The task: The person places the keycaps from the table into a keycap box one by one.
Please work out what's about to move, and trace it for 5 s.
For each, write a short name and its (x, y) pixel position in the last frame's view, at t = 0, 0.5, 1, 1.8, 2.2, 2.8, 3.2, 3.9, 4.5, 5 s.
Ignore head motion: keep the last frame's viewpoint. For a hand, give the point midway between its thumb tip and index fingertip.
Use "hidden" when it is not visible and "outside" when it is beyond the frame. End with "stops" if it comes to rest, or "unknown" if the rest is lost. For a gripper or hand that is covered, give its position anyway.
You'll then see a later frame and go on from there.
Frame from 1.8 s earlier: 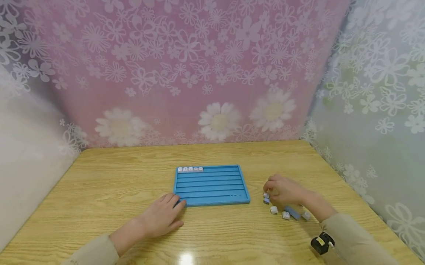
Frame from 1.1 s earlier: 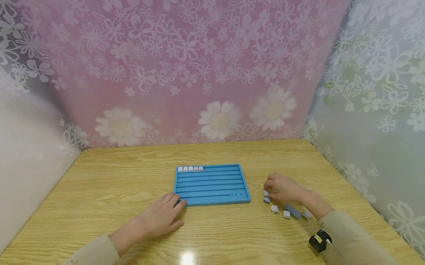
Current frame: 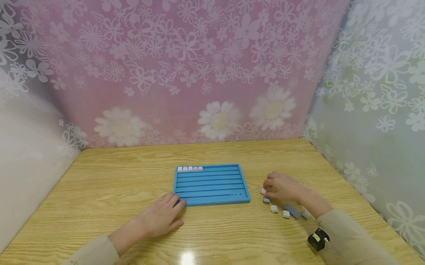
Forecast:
white keycap: (263, 191) (261, 191) (261, 192) (254, 181) (242, 177) (228, 171) (218, 167) (208, 166) stops
right hand: (268, 193) (267, 193) (266, 192) (258, 183) (247, 179) (233, 172) (223, 168) (212, 167) stops

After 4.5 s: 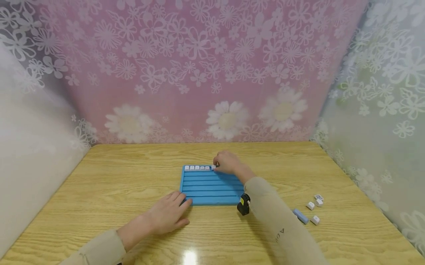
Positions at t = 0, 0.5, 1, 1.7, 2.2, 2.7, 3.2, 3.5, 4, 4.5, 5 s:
right hand: (218, 168) (218, 168) (218, 169) (219, 169) (219, 168) (217, 169) (225, 165) (234, 163) (266, 166) (283, 187) (284, 208)

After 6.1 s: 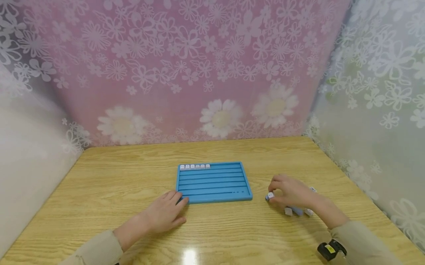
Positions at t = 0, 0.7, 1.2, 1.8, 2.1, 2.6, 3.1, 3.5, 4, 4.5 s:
white keycap: (270, 195) (252, 180) (242, 177) (235, 172) (230, 173) (221, 171) (218, 167) (216, 167) (215, 164) (215, 162)
right hand: (274, 197) (255, 182) (245, 180) (238, 173) (232, 173) (223, 172) (219, 168) (218, 168) (218, 165) (218, 164)

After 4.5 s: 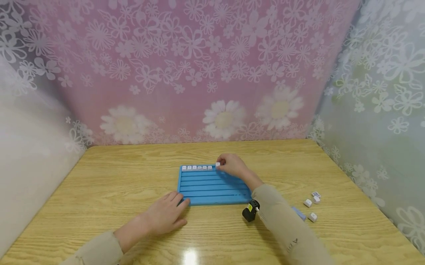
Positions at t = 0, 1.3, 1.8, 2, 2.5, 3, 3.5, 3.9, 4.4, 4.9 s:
right hand: (221, 165) (219, 168) (219, 167) (220, 167) (218, 167) (219, 168) (230, 164) (244, 168) (270, 178) (276, 197)

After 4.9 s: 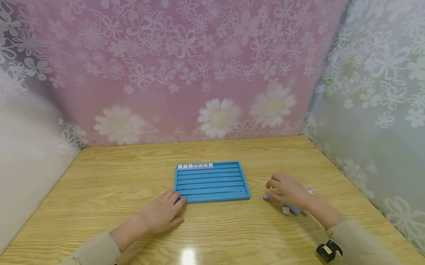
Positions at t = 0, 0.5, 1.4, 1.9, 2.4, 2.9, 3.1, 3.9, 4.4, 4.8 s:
small blue keycap: (266, 197) (266, 197) (266, 199) (265, 199) (264, 199) (264, 200) (264, 200) (264, 202) (260, 185) (250, 177)
right hand: (270, 192) (269, 197) (270, 199) (269, 198) (268, 201) (268, 200) (268, 200) (267, 203) (264, 186) (254, 178)

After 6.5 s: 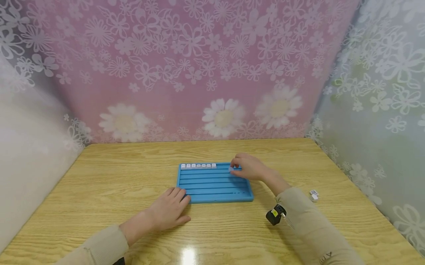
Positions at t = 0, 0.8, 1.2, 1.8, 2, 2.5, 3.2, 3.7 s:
small blue keycap: (231, 169) (224, 164) (222, 165) (219, 165) stops
right hand: (235, 171) (227, 165) (225, 165) (223, 166) (223, 166) (224, 166) (224, 166) (231, 166)

